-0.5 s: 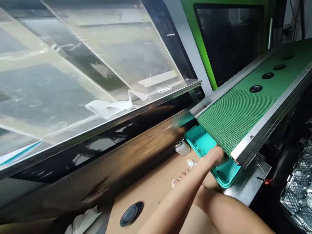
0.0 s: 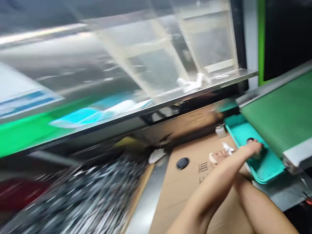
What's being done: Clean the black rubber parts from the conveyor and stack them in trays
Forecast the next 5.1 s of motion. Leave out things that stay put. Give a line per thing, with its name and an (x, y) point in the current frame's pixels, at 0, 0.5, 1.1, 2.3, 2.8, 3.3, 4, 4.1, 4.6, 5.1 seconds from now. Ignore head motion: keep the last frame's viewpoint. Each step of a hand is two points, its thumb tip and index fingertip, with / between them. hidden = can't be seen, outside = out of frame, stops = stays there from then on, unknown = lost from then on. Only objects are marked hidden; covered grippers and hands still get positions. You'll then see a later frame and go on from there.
cream half-round sponge: hidden hidden (191, 163) (189, 174) (201, 161) (190, 164) stops
small twisted white cloth: (228, 148) (228, 148) (228, 148) (228, 148) (228, 148) (213, 152) (206, 131) (212, 124) (218, 121) (215, 123)
round black rubber part: hidden (225, 155) (190, 166) (193, 168) (183, 168) (185, 174) (188, 173) (186, 173) (186, 171) (186, 170)

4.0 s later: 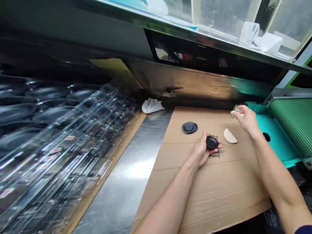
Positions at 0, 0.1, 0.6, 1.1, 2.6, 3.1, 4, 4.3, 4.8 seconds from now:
small twisted white cloth: (237, 110) (241, 106) (242, 105) (240, 106) (220, 141) hidden hidden (226, 145) hidden
round black rubber part: (212, 142) (212, 142) (213, 140) (212, 139) (213, 144) (216, 146) (216, 147) (214, 145) (215, 148)
left hand: (206, 129)/(213, 135) (206, 129)/(212, 136) (209, 133)/(216, 131) (208, 129)/(216, 130) (209, 134)/(217, 142) (213, 135)/(220, 147) (214, 136)/(220, 150) (211, 136)/(219, 144) (213, 136)/(220, 147)
right hand: (236, 112)/(236, 110) (241, 106)/(241, 104) (244, 105)/(242, 105) (244, 104)/(242, 103) (216, 140)/(215, 141) (218, 142)/(216, 144) (217, 142)/(218, 147) (220, 134)/(217, 137) (218, 142)/(217, 146)

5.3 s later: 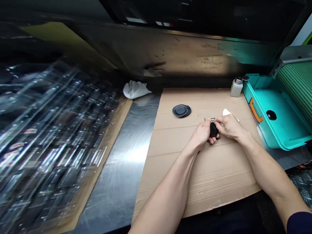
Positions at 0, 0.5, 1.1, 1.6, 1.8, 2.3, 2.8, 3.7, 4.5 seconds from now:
cream half-round sponge: (227, 113) (227, 113) (227, 113) (229, 114) (230, 114) (215, 112) (229, 109) (225, 112) (225, 113)
small twisted white cloth: hidden hidden (218, 124) (226, 125) (242, 140) stops
round black rubber part: (214, 129) (212, 130) (212, 128) (203, 124) (202, 122) (206, 121) (207, 121) (214, 123) (181, 111)
left hand: (209, 118)/(218, 129) (206, 117)/(215, 128) (207, 117)/(216, 130) (198, 117)/(211, 121) (195, 115)/(210, 119) (200, 115)/(207, 111) (198, 114)/(205, 111) (226, 131)/(197, 106) (180, 100)/(178, 104)
right hand: (216, 122)/(216, 127) (211, 122)/(209, 123) (215, 123)/(214, 124) (223, 117)/(223, 120) (228, 116)/(229, 113) (208, 122)/(207, 117) (224, 114)/(225, 111) (224, 116)/(224, 113) (223, 117)/(224, 115)

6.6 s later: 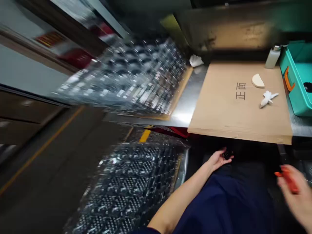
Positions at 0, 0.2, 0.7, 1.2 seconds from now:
orange air blow gun: (289, 179) (246, 185) (247, 178) (245, 181)
left hand: (227, 149)/(230, 150) (229, 147)/(233, 151) (233, 159)/(232, 148) (229, 150)/(229, 147)
right hand: (270, 183)/(269, 175) (247, 189)/(251, 195) (246, 181)/(252, 189) (245, 184)/(249, 192)

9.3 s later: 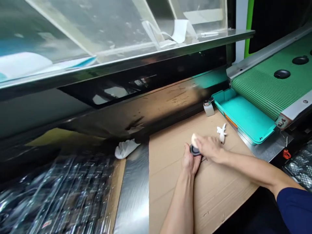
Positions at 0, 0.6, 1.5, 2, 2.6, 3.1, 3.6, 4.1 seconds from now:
small twisted white cloth: (222, 133) (222, 133) (206, 132) hidden hidden (195, 154) (203, 149) (217, 131)
round black rubber part: (195, 150) (192, 151) (191, 150) (202, 153) (201, 152) (196, 152) (196, 151) (190, 148)
left hand: (186, 145)/(197, 141) (185, 145)/(195, 141) (185, 146)/(197, 142) (194, 142)/(205, 146) (194, 143)/(204, 145) (188, 144)/(198, 146) (185, 145)/(195, 145) (199, 147)/(178, 140)
right hand: (194, 147)/(194, 141) (196, 148)/(195, 143) (206, 135)/(203, 135) (203, 147)/(206, 150) (204, 146)/(207, 149) (197, 152)/(199, 153) (203, 147)/(205, 148) (215, 130)/(217, 132)

